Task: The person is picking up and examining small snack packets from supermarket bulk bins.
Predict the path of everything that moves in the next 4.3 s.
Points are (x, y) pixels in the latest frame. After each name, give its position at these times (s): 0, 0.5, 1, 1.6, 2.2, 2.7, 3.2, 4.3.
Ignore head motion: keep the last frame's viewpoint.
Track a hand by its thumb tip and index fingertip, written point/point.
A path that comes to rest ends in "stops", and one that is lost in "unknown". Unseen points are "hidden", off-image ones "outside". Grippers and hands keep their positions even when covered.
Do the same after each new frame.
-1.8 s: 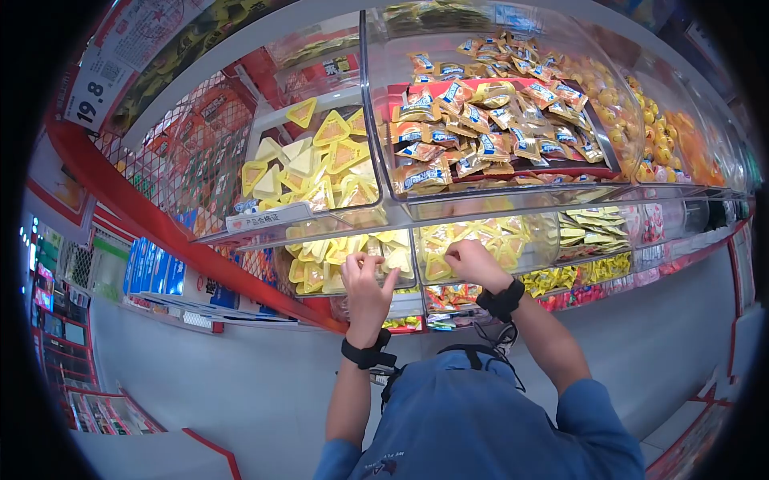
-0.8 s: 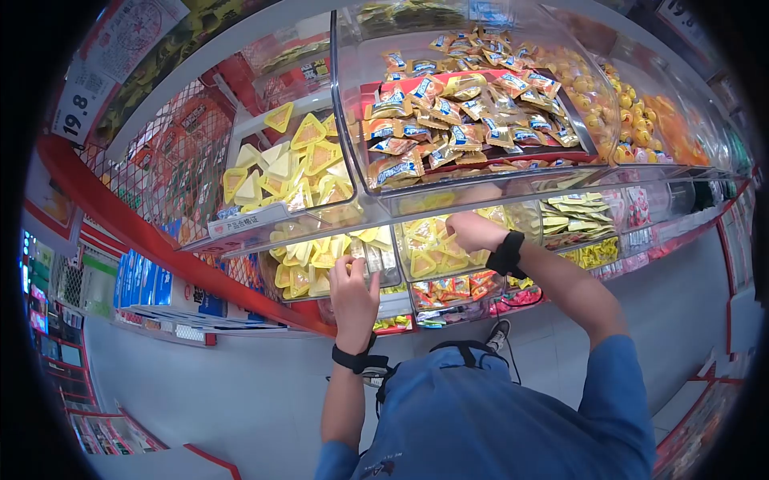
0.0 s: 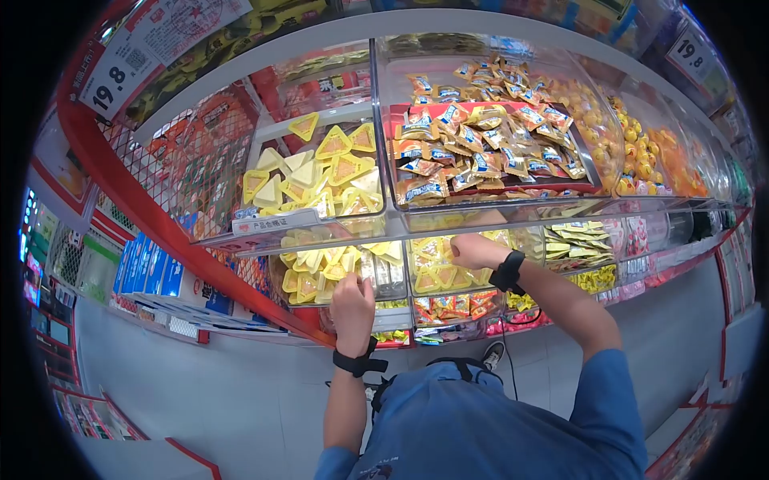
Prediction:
left hand: (368, 283)/(361, 284) (368, 251)/(353, 256) (370, 241)/(362, 243) (373, 273)/(371, 279) (276, 217)/(285, 202) (307, 206)/(314, 198) (295, 213)/(299, 196) (293, 255)/(291, 216)
right hand: (455, 263)/(460, 256) (446, 271)/(448, 271) (460, 285)/(460, 285) (443, 287)/(441, 282) (484, 264)/(486, 263) (476, 275)/(478, 274) (475, 264)/(480, 266) (473, 301)/(472, 292)

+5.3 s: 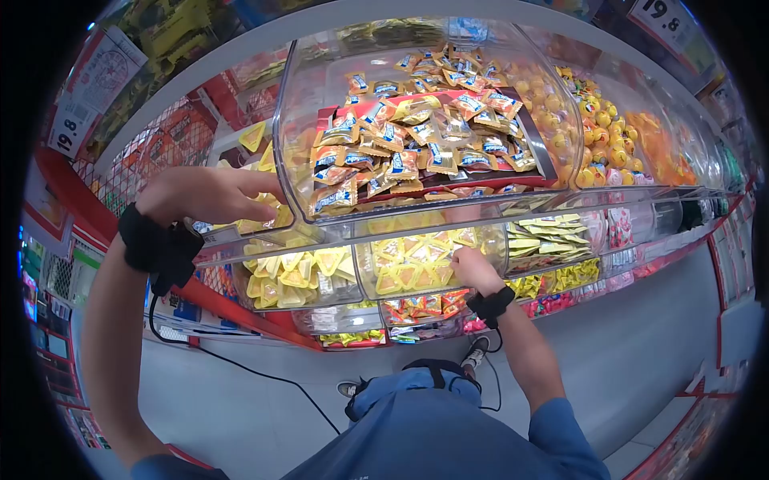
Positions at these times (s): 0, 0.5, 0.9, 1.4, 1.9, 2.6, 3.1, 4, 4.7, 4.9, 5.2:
yellow triangular snack packet: hidden hidden (221, 180) (376, 333) hidden hidden hidden hidden hidden hidden hidden
yellow triangular snack packet: hidden hidden hidden hidden hidden hidden (271, 163) (234, 187) (223, 205) (225, 194) (201, 181)
left hand: (270, 212)/(281, 196) (299, 205)/(295, 192) (225, 145)/(220, 154) (353, 346)/(363, 309) (244, 206)/(271, 180) (265, 198)/(260, 186) (258, 184)/(251, 167) (207, 167)/(197, 176) (208, 187)/(199, 197) (193, 184)/(190, 189) (162, 185)/(169, 178)
right hand: (451, 263)/(455, 265) (452, 252)/(457, 256) (450, 250)/(451, 251) (393, 334)/(384, 300) (469, 249)/(468, 244) (467, 260)/(467, 259) (458, 275)/(463, 261) (440, 279)/(461, 263) (454, 277)/(464, 260) (460, 264)/(467, 255) (468, 253)/(468, 244)

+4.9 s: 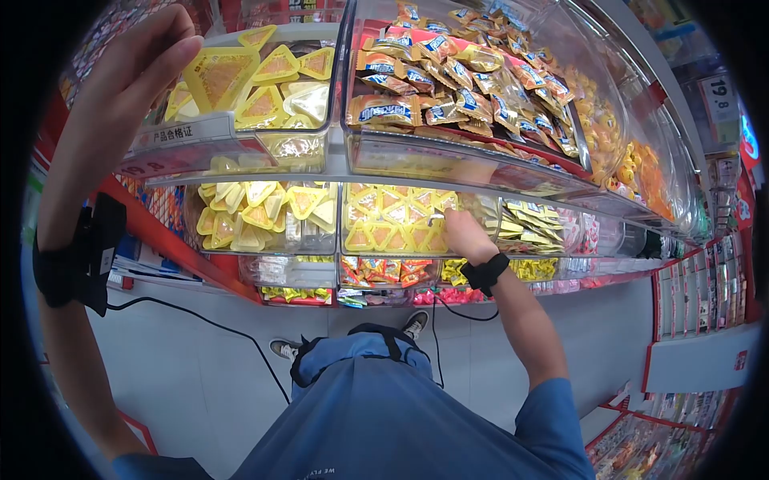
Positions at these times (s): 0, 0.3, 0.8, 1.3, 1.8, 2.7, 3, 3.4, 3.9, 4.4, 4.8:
yellow triangular snack packet: (220, 78) (202, 44) (452, 265) hidden hidden hidden hidden hidden hidden hidden hidden
left hand: (185, 52)/(176, 62) (148, 33)/(158, 35) (416, 278)/(417, 263) (230, 282)/(239, 257) (141, 258)/(152, 235) (149, 80)/(168, 72) (144, 69)/(160, 59) (238, 93)/(274, 51) (294, 100)/(332, 49) (300, 82)/(315, 56) (256, 20)/outside
right hand: (440, 233)/(447, 225) (456, 223)/(457, 215) (437, 284)/(427, 252) (456, 219)/(456, 219) (445, 222)/(444, 221) (436, 244)/(441, 234) (442, 232)/(449, 224) (432, 237)/(438, 231) (433, 236)/(439, 235) (436, 235)/(442, 241) (434, 238)/(438, 242)

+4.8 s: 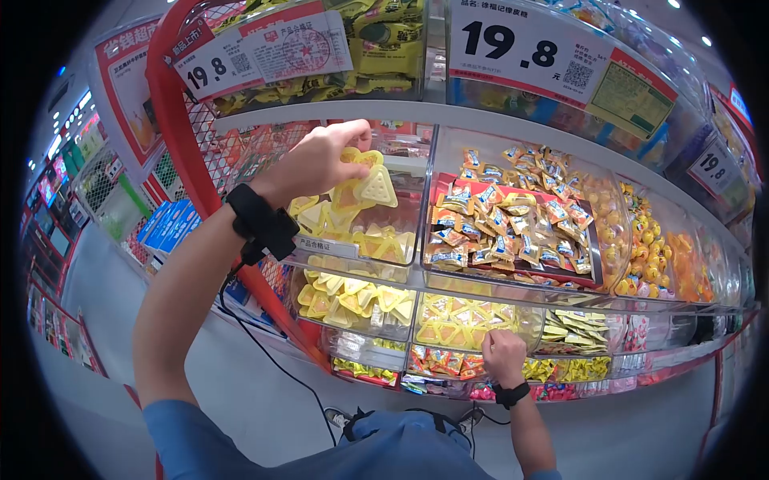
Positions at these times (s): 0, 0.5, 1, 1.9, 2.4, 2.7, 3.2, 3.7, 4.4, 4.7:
yellow triangular snack packet: (376, 187) (388, 223) (422, 279) hidden hidden hidden hidden hidden hidden hidden
yellow triangular snack packet: (367, 163) (375, 194) (352, 216) (350, 217) (347, 206) (351, 196) (373, 220) (458, 340) hidden hidden
yellow triangular snack packet: (348, 160) (345, 186) (323, 202) (323, 212) (315, 204) (313, 199) (338, 224) (344, 222) (338, 211) (338, 207)
left hand: (366, 175)/(358, 149) (376, 199)/(365, 174) (350, 213)/(343, 190) (346, 219)/(335, 200) (343, 209)/(329, 189) (348, 203)/(333, 178) (373, 234)/(363, 199) (371, 229)/(366, 212) (343, 218)/(355, 190) (343, 212)/(339, 185)
right hand: (487, 337)/(490, 341) (408, 261)/(427, 223) (400, 300)/(415, 270) (442, 318)/(440, 305) (437, 315)/(443, 310) (402, 345)/(395, 324) (375, 221)/(378, 203) (458, 331)/(457, 328) (454, 291)/(457, 289) (431, 344)/(433, 339)

